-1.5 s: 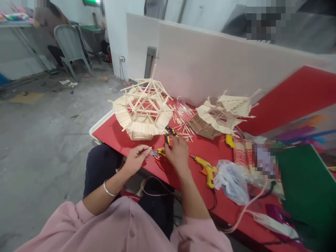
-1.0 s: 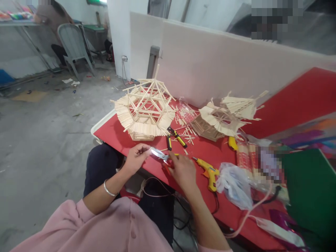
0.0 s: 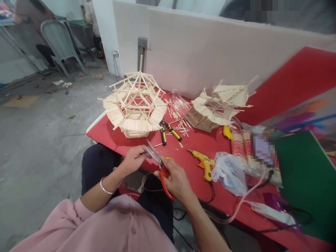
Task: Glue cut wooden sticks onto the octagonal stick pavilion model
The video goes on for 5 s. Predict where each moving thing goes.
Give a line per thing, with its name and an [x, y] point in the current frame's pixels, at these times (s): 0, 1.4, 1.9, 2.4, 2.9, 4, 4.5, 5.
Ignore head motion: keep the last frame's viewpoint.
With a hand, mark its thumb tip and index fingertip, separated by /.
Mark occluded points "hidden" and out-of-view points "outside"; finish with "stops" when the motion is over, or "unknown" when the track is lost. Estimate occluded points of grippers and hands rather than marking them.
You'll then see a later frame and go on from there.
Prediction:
scissors with red and yellow handles: [162, 166] [164, 160] [161, 158] [161, 158] [161, 158] [161, 158] [163, 158] [169, 161]
short wooden stick: [145, 152] [143, 148] [144, 128] [141, 106] [144, 105] [143, 104] [148, 150] [144, 148]
left hand: [150, 153]/[152, 157] [145, 147]/[149, 148] [148, 129]/[146, 128] [138, 98]/[138, 107] [138, 98]/[139, 104] [138, 98]/[138, 106] [152, 147]/[153, 144] [146, 148]/[151, 147]
right hand: [156, 171]/[158, 155] [167, 164]/[166, 156] [159, 130]/[152, 127] [149, 104]/[148, 103] [151, 103]/[153, 94] [150, 104]/[149, 101] [167, 163]/[164, 156] [164, 167]/[167, 154]

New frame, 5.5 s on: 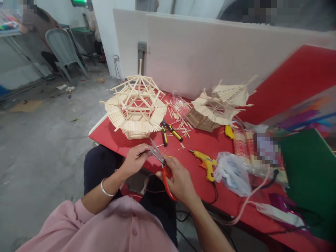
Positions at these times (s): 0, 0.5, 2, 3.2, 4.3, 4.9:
scissors with red and yellow handles: [164, 165] [162, 167] [164, 157] stops
yellow hot glue gun: [206, 161] [206, 161] [206, 161] [212, 132] [153, 99] [152, 98]
short wooden stick: [148, 150] [144, 154] [146, 146] [142, 120] [135, 119] [136, 119]
left hand: [153, 151]/[157, 153] [152, 153]/[154, 157] [150, 149]/[149, 148] [140, 112]/[141, 115] [134, 110]/[139, 115] [134, 110]/[139, 116]
right hand: [158, 170]/[161, 154] [156, 171]/[158, 158] [167, 163]/[168, 153] [192, 137]/[190, 145] [132, 106]/[149, 115] [132, 105]/[149, 108]

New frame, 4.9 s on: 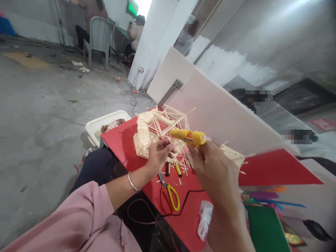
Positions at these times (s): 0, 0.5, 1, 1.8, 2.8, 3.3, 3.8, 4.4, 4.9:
yellow hot glue gun: [190, 137] [189, 137] [193, 137] [192, 138] [192, 138] [191, 154] [190, 151] [186, 149] [186, 148]
short wooden stick: [171, 149] [170, 150] [159, 141] [160, 132] [158, 131] [156, 131] [162, 131] stops
left hand: [177, 143]/[173, 146] [177, 148]/[170, 150] [165, 145]/[163, 149] [158, 135]/[158, 144] [157, 133]/[156, 141] [158, 133]/[159, 131] [161, 132]/[165, 133] stops
right hand: [191, 145]/[194, 150] [191, 144]/[194, 149] [192, 143]/[192, 147] [191, 143]/[192, 147] [191, 145]/[192, 150] [187, 159]/[179, 161] [186, 156]/[177, 156] [175, 150]/[177, 153] [177, 153]/[178, 154]

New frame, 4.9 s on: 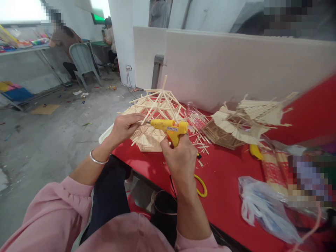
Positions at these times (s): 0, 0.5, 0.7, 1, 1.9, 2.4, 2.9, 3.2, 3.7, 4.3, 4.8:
yellow hot glue gun: [171, 128] [171, 128] [171, 128] [172, 128] [170, 128] [178, 132] [201, 153] [192, 154] [177, 145] [160, 150] [167, 155]
stick pavilion model with open roof frame: [154, 120] [154, 120] [154, 120] [154, 120] [154, 120] [154, 120] [150, 121] [143, 123] [138, 126] [138, 127] [134, 128]
left hand: [141, 122]/[147, 122] [141, 122]/[147, 122] [142, 122]/[147, 122] [142, 122]/[147, 122] [142, 122]/[148, 121] [138, 119]/[145, 116] [140, 121]/[141, 128] [140, 128]/[143, 131] [117, 122]/[121, 123] [144, 116]/[144, 125] [109, 98]/[111, 117]
right hand: [168, 138]/[172, 137] [169, 140]/[174, 136] [171, 139]/[173, 137] [170, 139]/[173, 137] [170, 140]/[173, 136] [170, 140]/[178, 142] [183, 159]/[197, 168] [178, 162]/[191, 163] [164, 153]/[180, 151] [170, 157]/[165, 144] [179, 164]/[174, 150]

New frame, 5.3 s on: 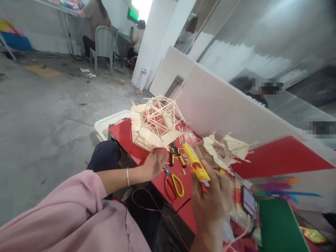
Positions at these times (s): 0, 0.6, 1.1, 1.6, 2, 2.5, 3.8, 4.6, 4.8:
yellow hot glue gun: [196, 164] [200, 153] [204, 146] [206, 139] [200, 133] [203, 140] [200, 149] [194, 147] [194, 147]
stick pavilion model with open roof frame: [156, 124] [155, 124] [157, 122] [159, 120] [161, 119] [167, 124] [174, 129] stops
left hand: [168, 164]/[168, 163] [164, 127]/[161, 127] [163, 119]/[161, 120] unknown
right hand: [195, 171]/[201, 159] [198, 160]/[206, 147] [202, 154]/[208, 146] [206, 147]/[207, 148] [202, 140]/[205, 145] [204, 145]/[208, 154] [203, 153]/[205, 160] [200, 156]/[201, 152] [201, 157]/[202, 153]

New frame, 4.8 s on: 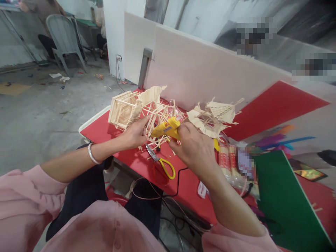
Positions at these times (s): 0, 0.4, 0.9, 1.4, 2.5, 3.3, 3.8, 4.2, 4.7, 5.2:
yellow hot glue gun: [167, 128] [167, 128] [167, 128] [167, 128] [168, 127] [193, 125] [184, 142] [181, 149] [197, 165] [189, 166]
stick pavilion model with open roof frame: [142, 114] [142, 114] [142, 114] [142, 114] hidden [136, 106] [121, 100] [113, 107] stops
right hand: [174, 137]/[176, 132] [175, 136]/[176, 131] [174, 136]/[176, 131] [175, 136]/[176, 131] [176, 135]/[177, 130] [177, 132]/[181, 136] [174, 148]/[173, 148] [168, 156]/[169, 154] [191, 169]/[191, 173] [157, 147]/[160, 143]

